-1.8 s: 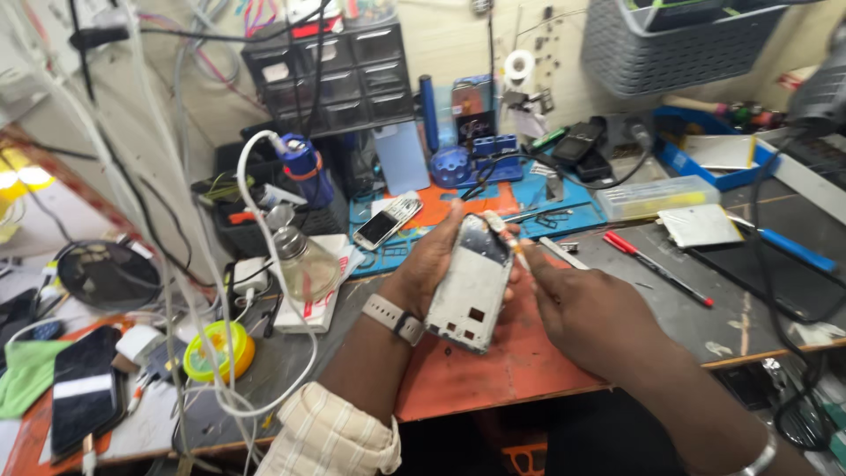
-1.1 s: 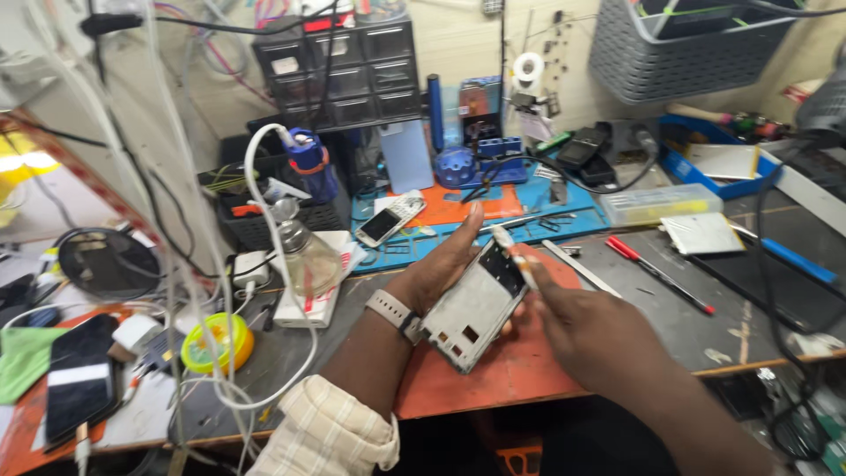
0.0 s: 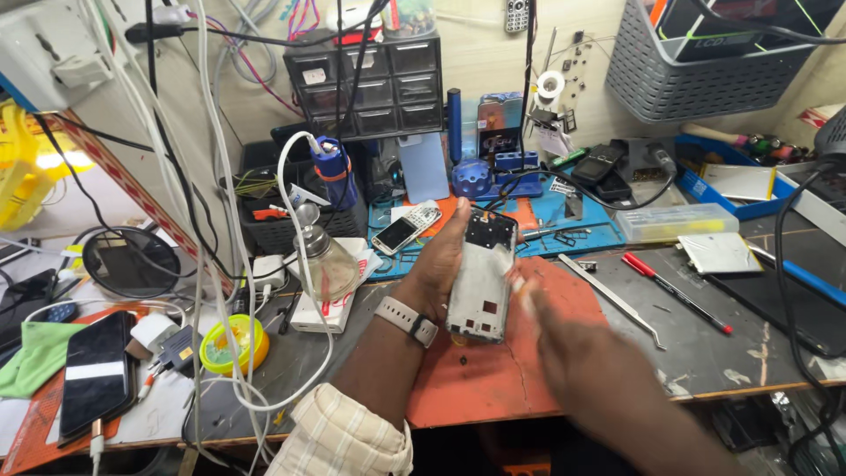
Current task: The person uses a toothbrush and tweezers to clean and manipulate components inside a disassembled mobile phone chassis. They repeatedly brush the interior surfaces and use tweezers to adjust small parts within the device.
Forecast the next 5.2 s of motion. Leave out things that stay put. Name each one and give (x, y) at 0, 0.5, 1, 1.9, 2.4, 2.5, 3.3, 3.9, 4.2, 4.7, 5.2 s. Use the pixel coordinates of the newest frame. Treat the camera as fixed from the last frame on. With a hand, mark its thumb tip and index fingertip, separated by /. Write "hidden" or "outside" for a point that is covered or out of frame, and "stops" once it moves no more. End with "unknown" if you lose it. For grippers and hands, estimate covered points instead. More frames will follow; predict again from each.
silver and black phone chassis: (481, 276) (461, 247) (465, 246) (431, 229) (428, 231) (427, 228) (469, 245) (476, 263) (479, 261) (484, 281) (485, 276)
white and orange toothbrush: (518, 287) (515, 299) (507, 268) (499, 305) (479, 309) (463, 321) (513, 284) (509, 258) (520, 286) (534, 252) (552, 262)
left hand: (459, 195)/(516, 236) (410, 189)/(473, 199) (405, 190)/(471, 199) (362, 201)/(426, 190) (365, 197)/(420, 189) (361, 197)/(417, 189) (421, 187)/(474, 208) (439, 194)/(489, 220) (442, 196)/(490, 225) (459, 198)/(519, 228) (459, 200)/(511, 223)
right hand: (537, 340)/(527, 276) (543, 359)/(537, 299) (534, 323)/(532, 268) (524, 369)/(511, 321) (508, 377)/(498, 304) (501, 389)/(493, 314) (525, 347)/(523, 282) (526, 312)/(524, 257) (546, 353)/(539, 297) (549, 304)/(549, 245) (566, 315)/(568, 261)

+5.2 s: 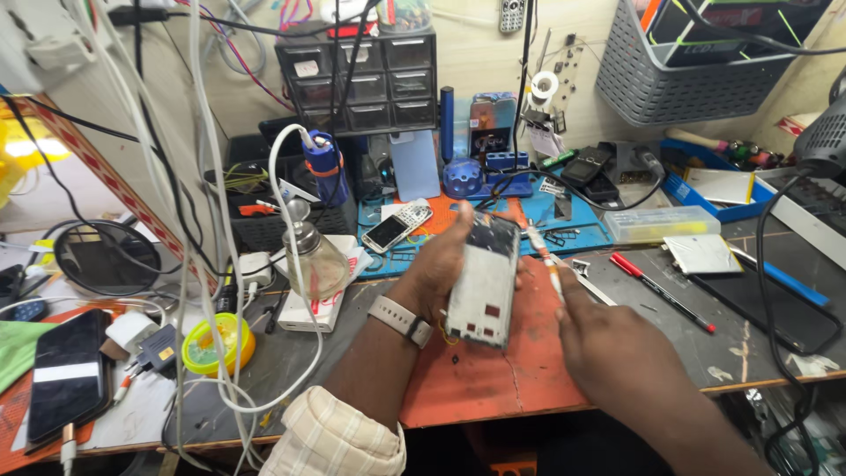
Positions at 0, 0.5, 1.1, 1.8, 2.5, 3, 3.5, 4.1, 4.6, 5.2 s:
silver and black phone chassis: (484, 280) (466, 250) (455, 247) (468, 258) (471, 255) (473, 265) (458, 262) (490, 280) (489, 281) (488, 292)
white and orange toothbrush: (551, 268) (505, 288) (460, 300) (468, 295) (470, 281) (507, 336) (510, 318) (512, 268) (511, 258) (509, 268)
left hand: (460, 203)/(511, 229) (414, 195)/(470, 210) (394, 191)/(464, 192) (417, 200)/(487, 203) (426, 201)/(488, 198) (449, 202)/(490, 209) (404, 203)/(466, 210) (450, 208)/(511, 235) (454, 213)/(510, 248) (464, 216)/(500, 237)
right hand: (564, 322)/(567, 268) (519, 379)/(519, 297) (474, 362)/(469, 275) (464, 346)/(455, 270) (477, 340)/(471, 268) (542, 420)/(528, 348) (542, 396)/(522, 320) (536, 332)/(524, 265) (529, 308)/(517, 259) (527, 332)/(514, 270)

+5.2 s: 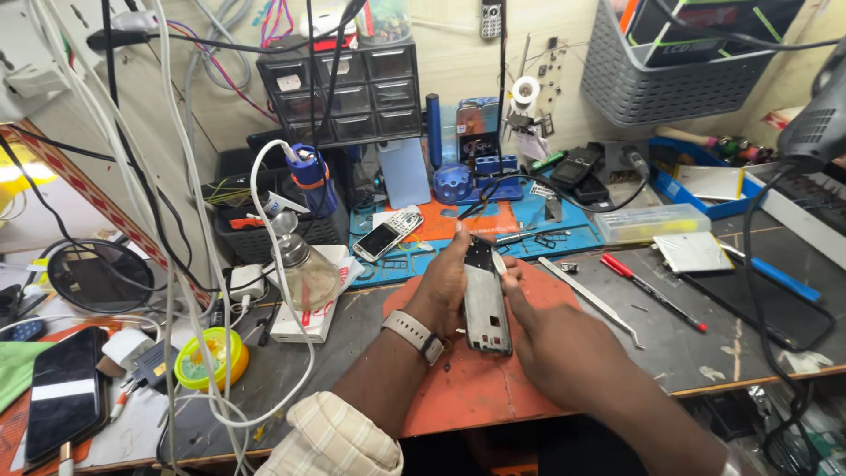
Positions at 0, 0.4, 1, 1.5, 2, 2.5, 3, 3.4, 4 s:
silver and black phone chassis: (484, 296) (485, 296) (484, 291) (487, 293) (487, 300) (483, 308) (482, 322) (483, 297) (456, 257)
white and orange toothbrush: (502, 271) (508, 265) (509, 302) (513, 280) (515, 257) (531, 279) (506, 262) (480, 286) (467, 327)
left hand: (457, 221)/(494, 240) (462, 220)/(502, 240) (452, 222)/(489, 242) (461, 226)/(499, 249) (476, 221)/(519, 258) (468, 220)/(524, 251) (483, 223)/(531, 272) (446, 206)/(521, 245) (396, 203)/(457, 202)
right hand: (522, 335)/(508, 273) (518, 317)/(518, 276) (525, 352)/(508, 288) (527, 341)/(519, 281) (528, 321)/(513, 259) (561, 349)/(547, 289) (524, 345)/(513, 276) (486, 357)/(484, 287) (476, 399)/(473, 321)

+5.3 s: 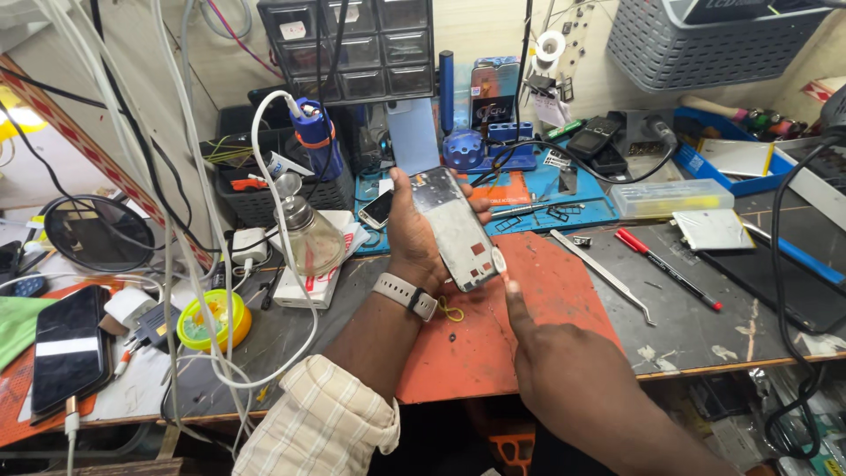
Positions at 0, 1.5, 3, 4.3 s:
silver and black phone chassis: (453, 230) (484, 253) hidden (492, 273)
white and orange toothbrush: (505, 276) (573, 254) (344, 209) (528, 302)
left hand: (388, 169)/(451, 174) (487, 205)/(500, 208) (483, 207)/(486, 188) (484, 219)/(483, 211)
right hand: (533, 341)/(522, 273) (578, 290)/(574, 257) (386, 250)/(363, 200) (565, 368)/(545, 310)

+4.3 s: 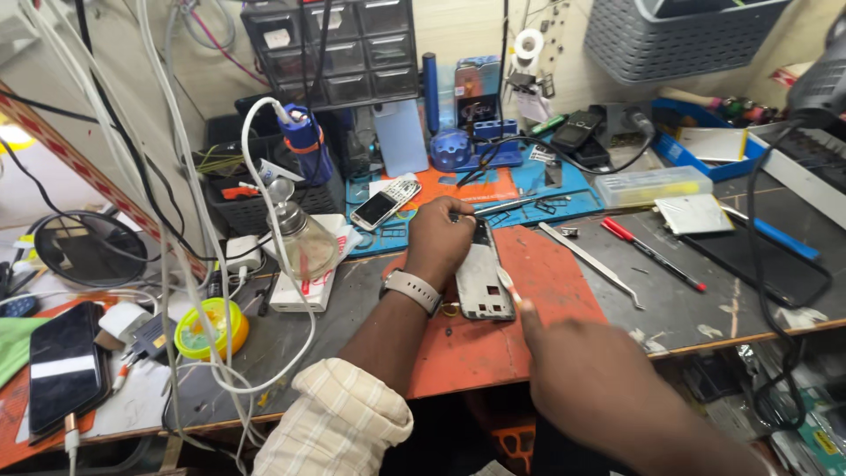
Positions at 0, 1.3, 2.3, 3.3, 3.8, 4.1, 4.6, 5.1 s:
silver and black phone chassis: (481, 271) (476, 237) (457, 235) (457, 238) (459, 240) (457, 239) (455, 243) (455, 247)
white and orange toothbrush: (516, 297) (523, 265) (464, 279) (510, 302) (506, 302) (497, 269) (507, 289) (508, 289)
left hand: (470, 218)/(469, 211) (452, 180)/(455, 187) (378, 175)/(454, 174) (408, 164)/(456, 175) (415, 164)/(454, 176) (417, 166)/(451, 183) (410, 170)/(447, 187) (401, 178)/(448, 193)
right hand: (554, 359)/(533, 304) (550, 325)/(533, 270) (482, 345)/(468, 284) (535, 374)/(521, 314) (542, 368)/(523, 307) (521, 334)/(509, 277) (539, 343)/(518, 295) (550, 343)/(521, 295)

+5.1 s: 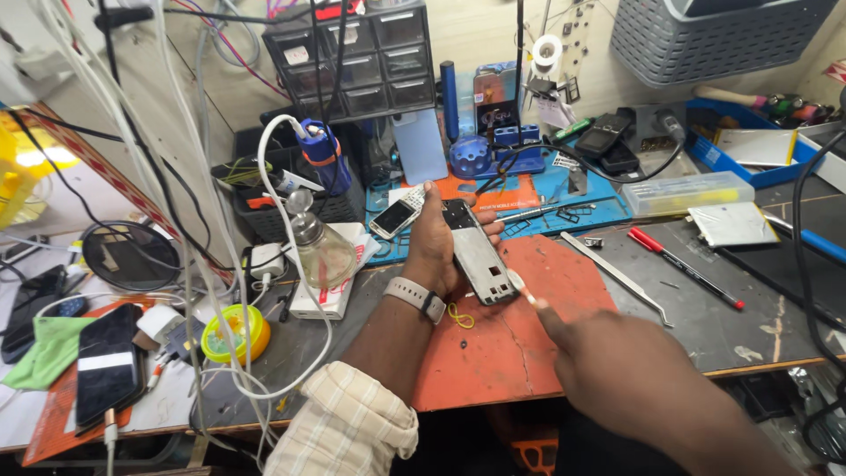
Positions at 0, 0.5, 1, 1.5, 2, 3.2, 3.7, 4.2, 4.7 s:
silver and black phone chassis: (476, 253) (479, 264) (487, 270) (488, 267) (489, 267) (487, 264) (470, 245) (479, 222) (459, 213)
white and orange toothbrush: (529, 296) (509, 263) (503, 242) (500, 234) (502, 240) (524, 331) (545, 299) (533, 277) (522, 285)
left hand: (422, 183)/(469, 198) (442, 187)/(483, 204) (454, 186)/(495, 206) (451, 184)/(490, 206) (452, 184)/(491, 204) (452, 192)/(490, 207) (418, 184)/(463, 186) (497, 207)/(497, 209) (450, 192)/(477, 186)
right hand: (571, 353)/(542, 302) (532, 316)/(513, 263) (533, 290)/(518, 248) (525, 280)/(510, 245) (511, 276)/(517, 279) (546, 415)/(547, 358) (568, 381)/(556, 323) (548, 344)/(539, 296) (527, 335)/(529, 276)

